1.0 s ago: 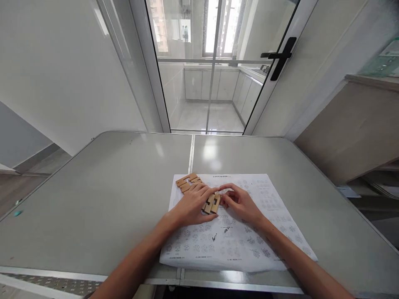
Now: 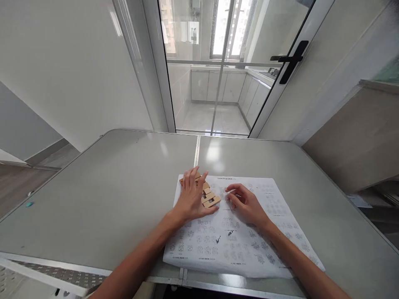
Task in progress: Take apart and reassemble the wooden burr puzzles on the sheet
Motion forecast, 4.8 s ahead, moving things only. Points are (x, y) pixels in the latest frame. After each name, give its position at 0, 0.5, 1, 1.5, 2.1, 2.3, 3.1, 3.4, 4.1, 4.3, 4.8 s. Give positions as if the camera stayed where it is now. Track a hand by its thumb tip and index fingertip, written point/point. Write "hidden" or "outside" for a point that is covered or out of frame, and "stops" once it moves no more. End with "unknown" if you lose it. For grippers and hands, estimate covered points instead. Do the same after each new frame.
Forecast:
dark wooden slat with closed slot: (190, 179) (190, 179) (190, 179) (190, 179) (199, 172) (199, 172) (200, 173) (201, 176) stops
left hand: (217, 209)/(211, 174) (218, 206)/(209, 174) (211, 183)/(201, 169) (191, 171)/(195, 167) (193, 175)/(193, 168) (192, 176)/(193, 169) (193, 173)/(198, 171) (196, 176)/(201, 175) (198, 176)/(193, 179) (199, 178)/(192, 182) (197, 175)/(192, 182)

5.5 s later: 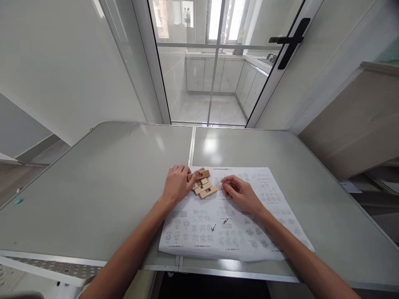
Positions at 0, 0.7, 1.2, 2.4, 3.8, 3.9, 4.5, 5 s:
dark wooden slat with closed slot: (200, 174) (201, 175) (205, 178) (210, 189) (214, 194) (214, 193) (213, 194) (213, 181)
dark notched wooden slat: hidden hidden hidden (218, 183) (219, 186) (219, 186) (225, 188) (226, 179)
dark notched wooden slat: hidden hidden hidden (223, 186) (224, 194) (224, 193) (227, 203) (227, 203)
pale slotted wooden block: (208, 192) (208, 192) (210, 196) hidden hidden hidden (194, 175) (194, 175)
left hand: (197, 173)/(191, 179) (197, 172)/(192, 180) (201, 176)/(196, 182) (215, 190)/(208, 188) (216, 193)/(211, 190) (215, 192)/(210, 191) (215, 200)/(215, 191) (210, 184)/(210, 188)
right hand: (224, 184)/(222, 185) (221, 189)/(219, 187) (214, 198)/(213, 193) (223, 189)/(218, 182) (223, 186)/(217, 180) (223, 185)/(218, 179) (232, 175)/(229, 174) (237, 172)/(234, 177)

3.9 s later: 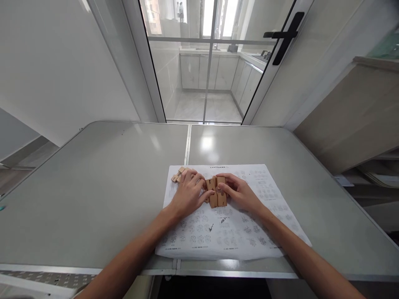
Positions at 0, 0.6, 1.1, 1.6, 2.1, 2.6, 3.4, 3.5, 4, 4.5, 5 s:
dark wooden slat with closed slot: (211, 192) (211, 193) (210, 180) (209, 171) (205, 170) (209, 171) (213, 173) (216, 175) (218, 180) (209, 169) (215, 175)
dark notched wooden slat: (216, 184) (223, 187) (223, 177) (216, 177) (218, 187) (215, 192) (220, 182) (221, 180) (222, 185) (215, 180) (213, 179)
dark notched wooden slat: (221, 193) (224, 203) (224, 203) (224, 203) (224, 203) (225, 204) (215, 192) stops
left hand: (213, 191)/(207, 191) (212, 199)/(213, 189) (207, 183)/(207, 187) (207, 179)/(210, 176) (202, 173)/(205, 173) (205, 172)/(207, 177) (208, 177)/(212, 176) (209, 179)/(212, 177) (216, 191)/(220, 180) (204, 180)/(209, 170) (208, 185)/(215, 174)
right hand: (220, 184)/(215, 178) (229, 173)/(226, 172) (234, 170)/(231, 175) (226, 175)/(226, 179) (226, 176)/(227, 185) (219, 203)/(223, 198) (224, 185)/(221, 187) (224, 183)/(225, 191) (223, 185)/(227, 195) (221, 186)/(217, 195) (219, 188)/(218, 194)

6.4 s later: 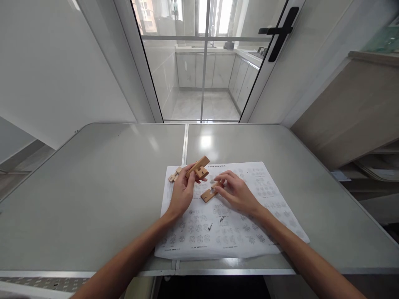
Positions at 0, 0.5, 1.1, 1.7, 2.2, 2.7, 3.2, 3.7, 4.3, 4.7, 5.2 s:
dark wooden slat with closed slot: (199, 165) (202, 168) (204, 170) (209, 181) (205, 178) (212, 183) (214, 187) (214, 186) (217, 176) (242, 159) (255, 163)
dark notched wooden slat: (201, 174) (199, 172) (200, 182) (211, 193) (205, 189) (208, 192) (212, 195) (210, 191) (212, 180) (242, 160) (254, 161)
dark notched wooden slat: (210, 194) (212, 194) (215, 183) (222, 178) (216, 176) (210, 182) (206, 188) (204, 188) (214, 179) (240, 160) (253, 163)
pale notched wooden block: (176, 174) (176, 174) (176, 174) (176, 174) (176, 174) (176, 174) (176, 174) (176, 174) (176, 174) (185, 180) (198, 188)
pale notched wooden block: (171, 178) (171, 178) (171, 178) (171, 178) (171, 178) (171, 178) (171, 178) (171, 178) (171, 178) (181, 182) (193, 188)
left hand: (195, 171)/(198, 164) (192, 168)/(202, 167) (196, 170)/(201, 169) (209, 182)/(212, 180) (202, 177)/(206, 176) (204, 180)/(208, 172) (221, 217)/(213, 170) (220, 210)/(213, 173) (213, 192)/(209, 169) (193, 178)/(185, 162) (194, 179)/(184, 164)
right hand: (216, 187)/(214, 183) (212, 198)/(212, 192) (219, 182)/(219, 187) (229, 180)/(218, 177) (225, 182)/(216, 181) (219, 188)/(211, 189) (219, 188)/(217, 188) (219, 190)/(218, 190) (223, 188)/(222, 195) (237, 167)/(241, 173) (250, 162)/(251, 166)

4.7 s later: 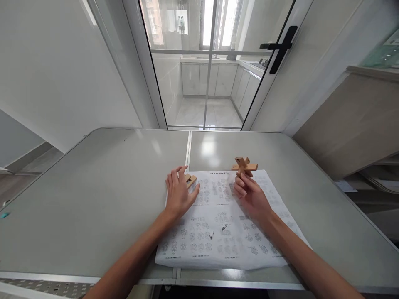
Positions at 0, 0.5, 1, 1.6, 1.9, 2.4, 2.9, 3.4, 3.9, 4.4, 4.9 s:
dark wooden slat with closed slot: (246, 167) (258, 171) stops
dark notched wooden slat: (245, 167) (257, 169) stops
dark notched wooden slat: (243, 167) (256, 171) stops
pale slotted wooden block: (191, 180) (192, 184) (220, 206) (224, 205) (226, 205) (226, 205) (226, 205) (226, 206) (237, 203) (246, 190) (235, 182)
pale notched wooden block: (191, 185) (201, 193) (214, 202) (217, 199) (216, 199) (217, 197) (216, 194) stops
pale notched wooden block: (186, 186) (197, 193) (208, 200) (207, 188) (206, 178) (204, 176) (205, 176) (205, 176) (206, 176) (205, 177) (209, 179)
left hand: (196, 183)/(189, 167) (197, 184)/(188, 170) (216, 215)/(216, 190) (203, 190)/(202, 188) (204, 180)/(204, 181) (202, 176)/(205, 179) (202, 176)/(205, 179) (203, 176)/(205, 180) (202, 176)/(204, 180) (208, 182)/(207, 181) (212, 187)/(212, 183)
right hand: (240, 174)/(244, 180) (253, 170)/(254, 174) (215, 203)/(214, 193) (218, 201)/(217, 191) (216, 205)/(215, 199) (215, 199)/(215, 198) (229, 182)/(229, 189) (222, 189)/(228, 200) (232, 178)/(238, 196) (243, 170)/(243, 188) (237, 177)/(226, 180)

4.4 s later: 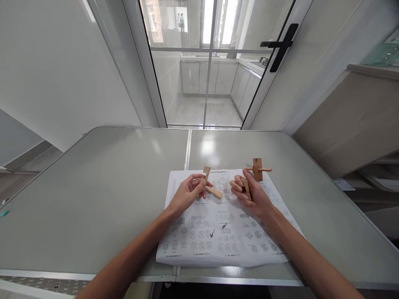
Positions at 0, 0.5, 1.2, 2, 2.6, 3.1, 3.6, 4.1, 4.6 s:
pale slotted wooden block: (246, 189) (234, 181) (226, 187) (227, 192) (228, 180) (222, 181) (220, 178) (223, 182) (224, 186)
pale notched wooden block: (205, 175) (208, 177) (212, 188) (216, 191) (211, 177) (215, 183) stops
left hand: (208, 180)/(207, 180) (211, 186)/(212, 182) (216, 192)/(217, 185) (221, 198)/(224, 187) (208, 181)/(211, 177) (216, 189)/(216, 180) (215, 189)/(213, 178) (216, 191)/(212, 179) (212, 185)/(211, 176)
right hand: (243, 169)/(243, 186) (236, 175)/(226, 179) (232, 179)/(219, 176) (226, 191)/(222, 190) (234, 179)/(222, 174) (223, 192)/(224, 183) (222, 189)/(218, 191) (221, 190)/(222, 196) (218, 195)/(215, 194)

